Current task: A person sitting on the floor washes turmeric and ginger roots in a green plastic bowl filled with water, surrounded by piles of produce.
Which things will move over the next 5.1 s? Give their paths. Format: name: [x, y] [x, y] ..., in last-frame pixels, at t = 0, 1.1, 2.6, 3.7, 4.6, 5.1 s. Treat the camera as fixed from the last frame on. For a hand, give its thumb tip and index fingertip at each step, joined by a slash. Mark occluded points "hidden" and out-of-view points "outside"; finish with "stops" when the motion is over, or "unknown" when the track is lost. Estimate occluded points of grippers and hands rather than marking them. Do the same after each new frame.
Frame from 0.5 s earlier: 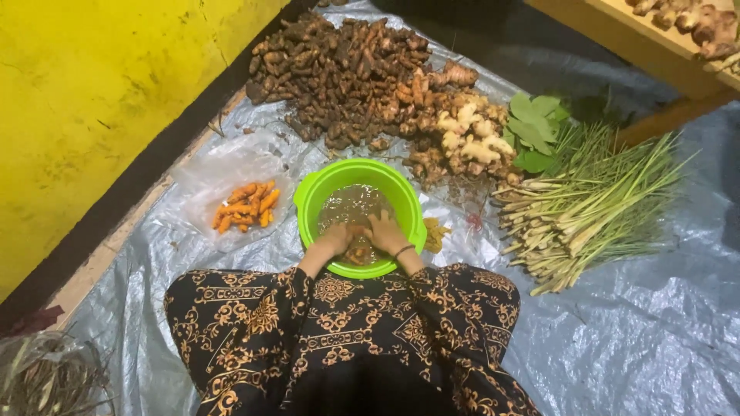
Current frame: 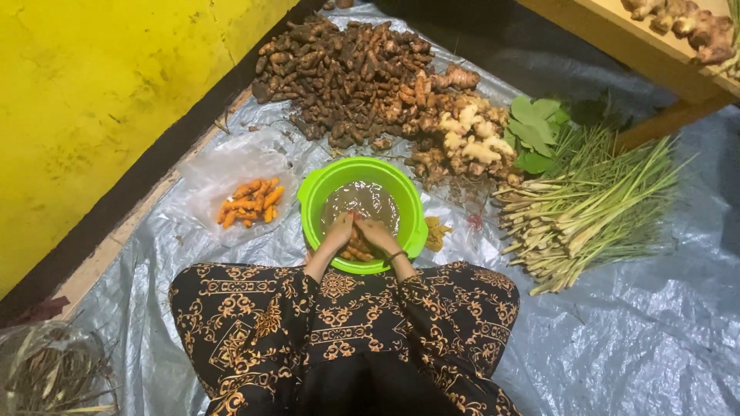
handful of orange-brown turmeric roots: [357, 240] [364, 230] [362, 217] stops
right hand: [350, 222]/[352, 233] [374, 213]/[372, 226] [364, 213]/[360, 205] stops

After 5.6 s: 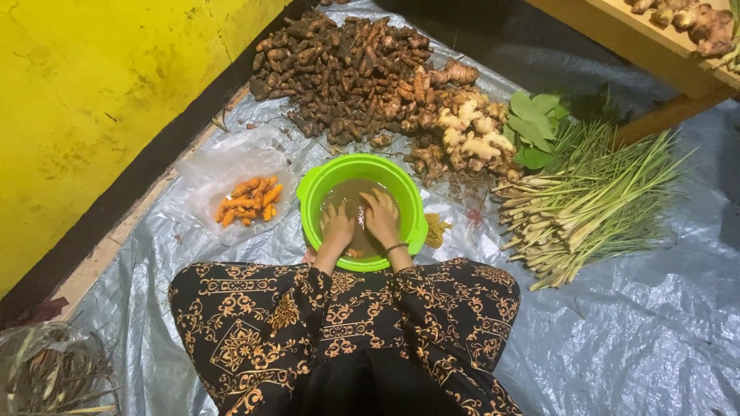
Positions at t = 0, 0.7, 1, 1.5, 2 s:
left hand: [354, 218]/[344, 205] [351, 204]/[353, 204] [339, 197]/[344, 192] [330, 191]/[337, 188] [351, 200]/[352, 178]
right hand: [370, 207]/[361, 194] [367, 206]/[363, 211] [380, 195]/[378, 182] [334, 239]/[329, 219] [368, 199]/[362, 186]

